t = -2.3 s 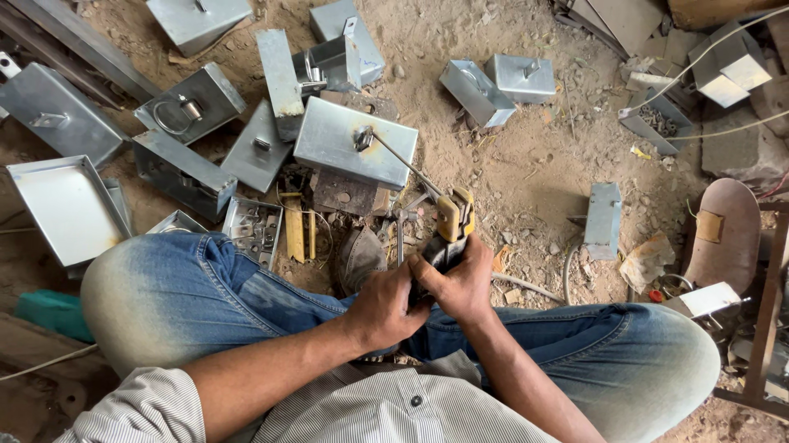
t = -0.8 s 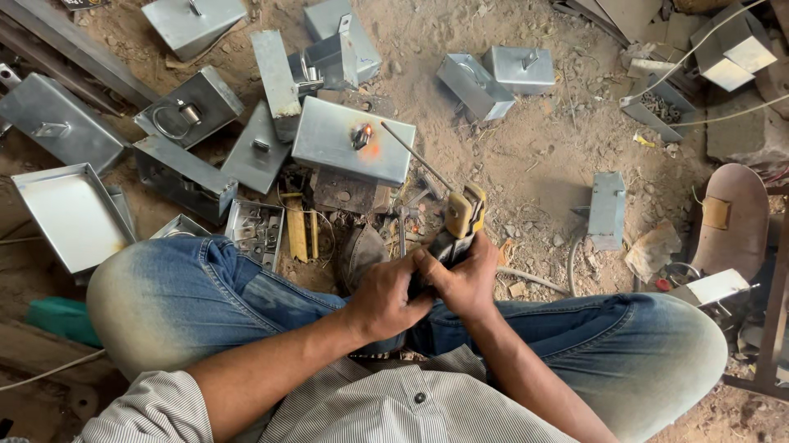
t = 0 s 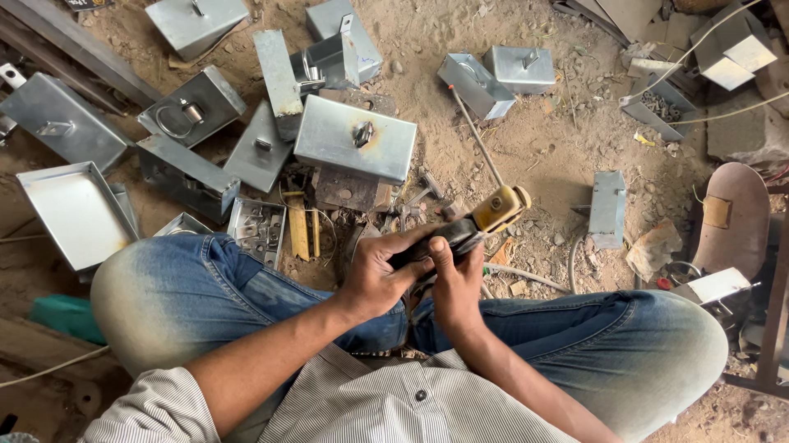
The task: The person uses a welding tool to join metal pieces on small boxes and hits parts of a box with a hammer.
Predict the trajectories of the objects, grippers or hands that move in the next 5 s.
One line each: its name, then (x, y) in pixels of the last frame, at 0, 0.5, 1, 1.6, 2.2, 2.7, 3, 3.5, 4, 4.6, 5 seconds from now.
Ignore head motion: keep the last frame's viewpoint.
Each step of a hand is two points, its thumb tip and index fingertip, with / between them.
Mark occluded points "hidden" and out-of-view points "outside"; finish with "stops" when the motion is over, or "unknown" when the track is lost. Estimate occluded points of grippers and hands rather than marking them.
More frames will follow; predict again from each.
yellow and black welding electrode holder: (471, 226) (557, 201) (566, 162) (538, 159) (530, 163) (530, 169) (528, 166) (522, 165) (519, 160) (520, 155) (519, 163)
left hand: (433, 263)/(440, 227) (461, 296)/(476, 232) (275, 206)/(266, 185) (249, 225)/(247, 227) (244, 233)/(245, 235) (248, 238)/(247, 236) (251, 242)/(247, 239) (249, 235)/(240, 228) (266, 205)/(269, 202) (258, 221)/(253, 221) (266, 214)/(252, 214)
right hand: (437, 240)/(455, 215) (511, 224)/(511, 209) (529, 180)/(530, 167) (501, 179)/(509, 178) (494, 180)/(504, 178) (494, 185)/(506, 181) (491, 185)/(503, 180) (491, 180)/(500, 176) (490, 171)/(498, 170) (492, 174)/(495, 172) (488, 178)/(494, 171)

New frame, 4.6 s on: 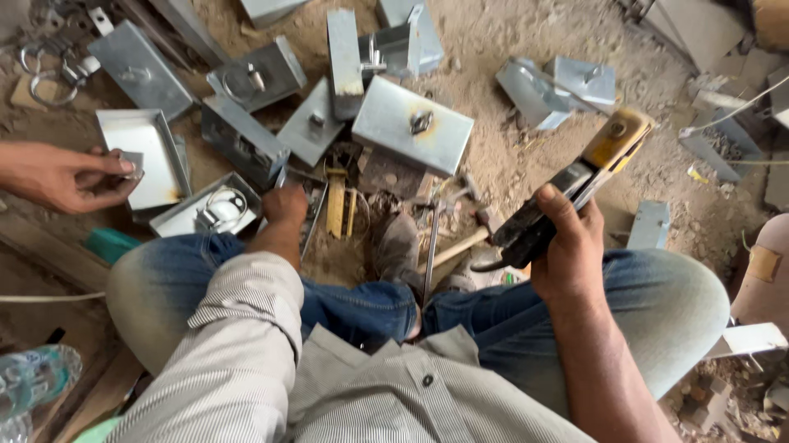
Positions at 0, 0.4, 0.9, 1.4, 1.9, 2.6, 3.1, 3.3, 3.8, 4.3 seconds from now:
yellow and black welding electrode holder: (579, 178) (576, 187) (567, 194) (550, 190) (570, 183) (477, 193) (464, 202) stops
left hand: (297, 201)/(293, 200) (307, 195)/(294, 193) (375, 160)/(374, 154) (372, 160)/(364, 147) (367, 156)/(366, 146) (371, 156)/(366, 150) stops
right hand: (547, 192)/(548, 192) (542, 196)/(547, 190) (536, 204)/(542, 199) (516, 208)/(524, 203) (516, 218)/(541, 197) (444, 231)/(475, 201) (435, 235)/(464, 213) (431, 236)/(461, 218) stops

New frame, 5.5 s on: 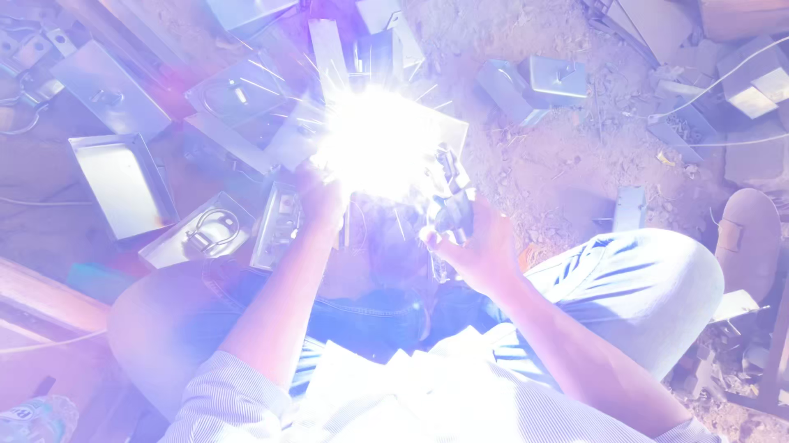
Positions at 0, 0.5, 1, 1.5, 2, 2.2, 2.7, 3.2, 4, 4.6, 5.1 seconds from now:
yellow and black welding electrode holder: (449, 197) (448, 196) (477, 185) (473, 187) (466, 188) (456, 192) (443, 205) (449, 199) (440, 202) (449, 197) (439, 200)
left hand: (355, 160)/(348, 159) (352, 166)/(348, 157) (354, 160)/(346, 159) (359, 160)/(349, 161) (358, 158)/(351, 160) (356, 158)/(347, 159) (422, 218)/(429, 235) (442, 241)/(447, 249) (442, 244)/(452, 242) (437, 243)/(437, 245) (440, 243)/(447, 237)
right hand: (422, 233)/(450, 212) (417, 235)/(451, 212) (442, 217)/(468, 192) (439, 221)/(468, 199) (435, 226)/(462, 203) (431, 231)/(458, 209) (425, 243)/(454, 207) (426, 238)/(454, 209) (422, 241)/(452, 202) (422, 236)/(456, 204) (415, 240)/(445, 212)

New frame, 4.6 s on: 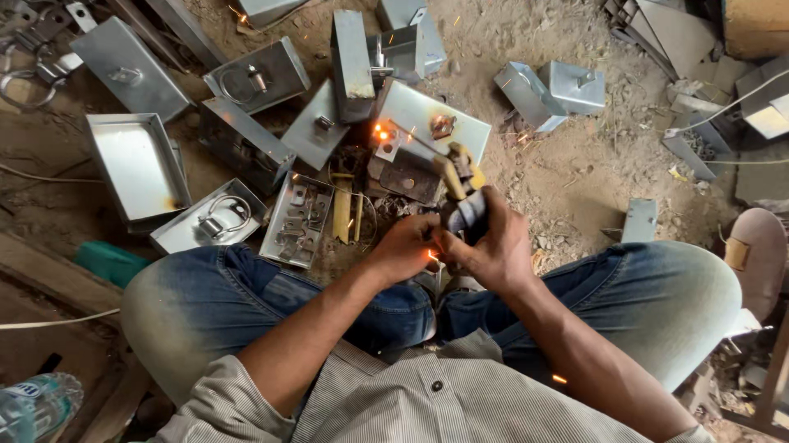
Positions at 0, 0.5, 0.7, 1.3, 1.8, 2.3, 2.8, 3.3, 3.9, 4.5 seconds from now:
left hand: (448, 243)/(447, 245) (451, 242)/(458, 238) (446, 242)/(453, 244) (448, 242)/(449, 245) (445, 244)/(451, 240) (455, 231)/(446, 249) (440, 209)/(446, 240) stops

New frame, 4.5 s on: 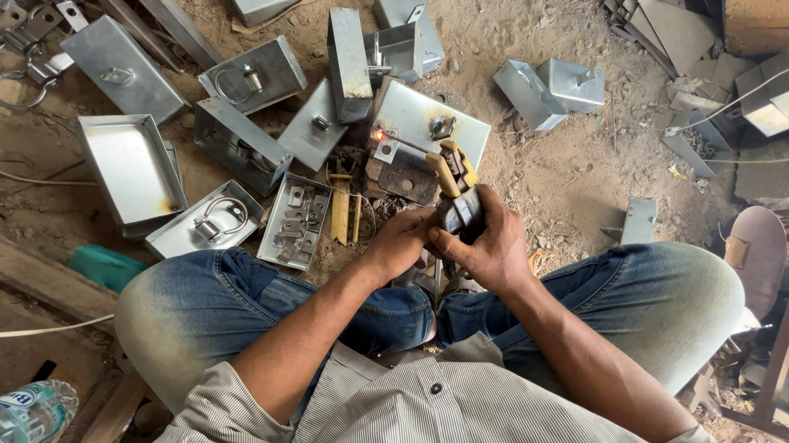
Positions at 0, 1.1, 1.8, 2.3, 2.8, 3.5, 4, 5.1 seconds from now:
yellow and black welding electrode holder: (457, 193) (457, 193) (480, 185) (464, 190) (456, 191) stops
right hand: (436, 234)/(465, 208) (430, 233)/(465, 212) (447, 223)/(476, 195) (439, 232)/(466, 204) stops

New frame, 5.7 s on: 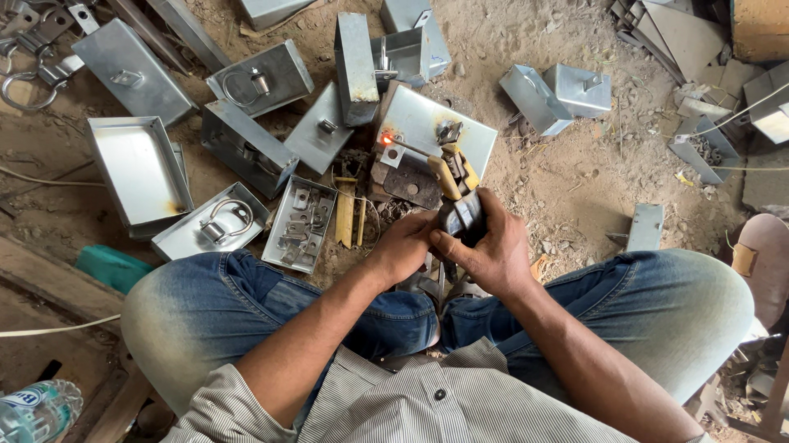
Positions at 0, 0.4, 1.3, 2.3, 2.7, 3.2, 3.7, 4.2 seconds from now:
yellow and black welding electrode holder: (457, 197) (457, 197) (471, 191) (460, 194) (458, 195) (473, 189) (465, 193) (463, 194)
left hand: (439, 223)/(454, 235) (442, 221)/(460, 224) (449, 214)/(455, 241) (440, 219)/(456, 234) (446, 214)/(462, 219) (445, 216)/(454, 238) stops

